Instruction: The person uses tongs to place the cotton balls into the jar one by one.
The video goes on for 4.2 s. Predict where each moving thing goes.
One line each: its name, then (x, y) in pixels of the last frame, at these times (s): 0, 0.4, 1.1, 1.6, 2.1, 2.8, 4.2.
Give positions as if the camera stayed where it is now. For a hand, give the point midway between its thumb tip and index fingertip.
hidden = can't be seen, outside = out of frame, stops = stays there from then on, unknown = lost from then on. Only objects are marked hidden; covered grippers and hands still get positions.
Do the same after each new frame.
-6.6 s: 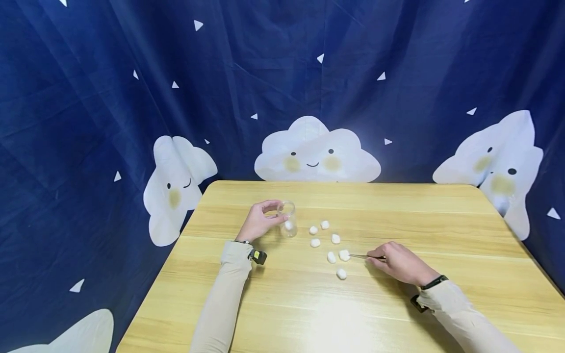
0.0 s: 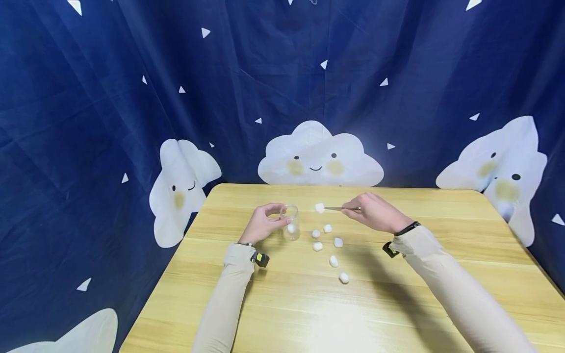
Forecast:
metal tongs: (341, 209) (334, 206) (322, 204) (313, 206) (309, 207) (307, 209) (332, 211)
white cotton ball: (320, 208) (315, 205) (302, 204) (295, 206) (292, 208) (291, 211) (288, 233)
right hand: (342, 212) (336, 211) (323, 210) (317, 212) (312, 214) (308, 214) (337, 218)

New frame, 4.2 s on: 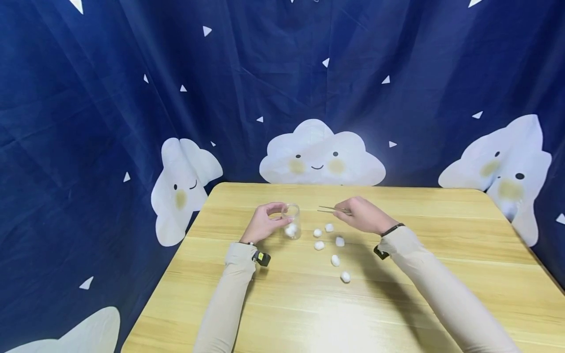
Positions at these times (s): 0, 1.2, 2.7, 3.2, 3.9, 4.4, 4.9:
metal tongs: (334, 210) (355, 236) (356, 243) (356, 240) (355, 237) (354, 233) (353, 229)
white cotton ball: (340, 241) (340, 241) (339, 243) (339, 240) (338, 237) (337, 233) (335, 230)
right hand: (339, 217) (362, 244) (357, 251) (357, 249) (355, 242) (353, 238) (352, 235)

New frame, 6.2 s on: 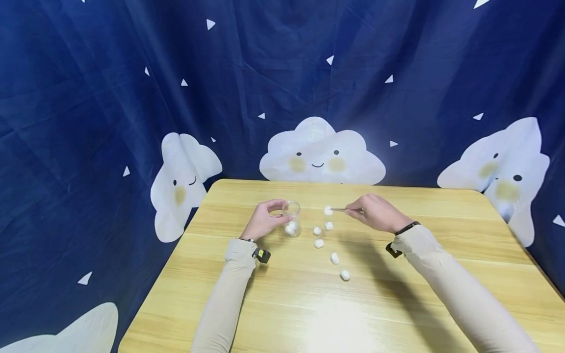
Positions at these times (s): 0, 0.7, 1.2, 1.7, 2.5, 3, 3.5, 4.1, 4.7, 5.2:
metal tongs: (346, 210) (335, 201) (327, 197) (318, 198) (310, 202) (310, 202) (310, 201) (321, 200) (335, 206) (343, 214)
white cotton ball: (328, 210) (319, 201) (311, 198) (301, 199) (295, 205) (294, 205) (296, 225) stops
right hand: (346, 214) (339, 208) (332, 205) (319, 204) (311, 208) (312, 209) (313, 209) (326, 207) (341, 212) (349, 222)

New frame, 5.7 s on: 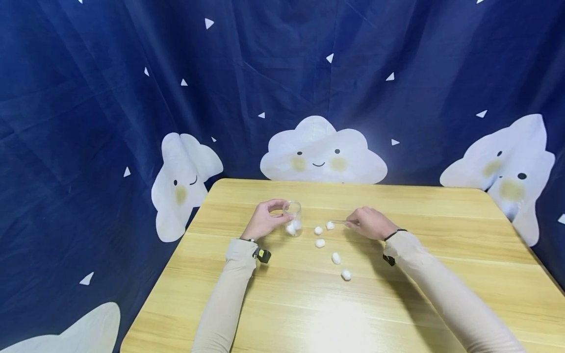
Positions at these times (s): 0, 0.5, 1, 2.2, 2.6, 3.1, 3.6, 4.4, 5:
metal tongs: (345, 222) (344, 226) (345, 227) (346, 225) (346, 222) (344, 218) (343, 215) (339, 209) (334, 205)
white cotton ball: (330, 226) (330, 226) (330, 227) (331, 225) (330, 223) (328, 218) (327, 215) (322, 209) (317, 205)
right hand: (350, 230) (349, 233) (347, 233) (347, 231) (351, 231) (346, 225) (344, 222) (344, 218) (338, 214)

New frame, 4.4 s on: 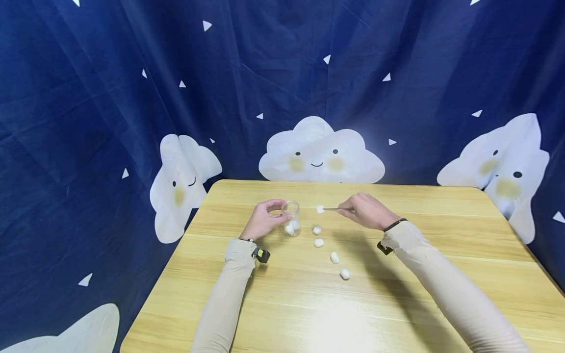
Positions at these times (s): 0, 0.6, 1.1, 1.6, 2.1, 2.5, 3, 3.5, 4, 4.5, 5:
metal tongs: (337, 209) (332, 205) (328, 200) (321, 197) (314, 200) (309, 202) (308, 206) (307, 206) stops
white cotton ball: (320, 209) (315, 205) (311, 200) (304, 198) (297, 200) (293, 203) (292, 206) (291, 207) (289, 207) (289, 207) (292, 222)
right hand: (342, 217) (336, 214) (334, 208) (326, 205) (315, 207) (310, 207) (310, 212) stops

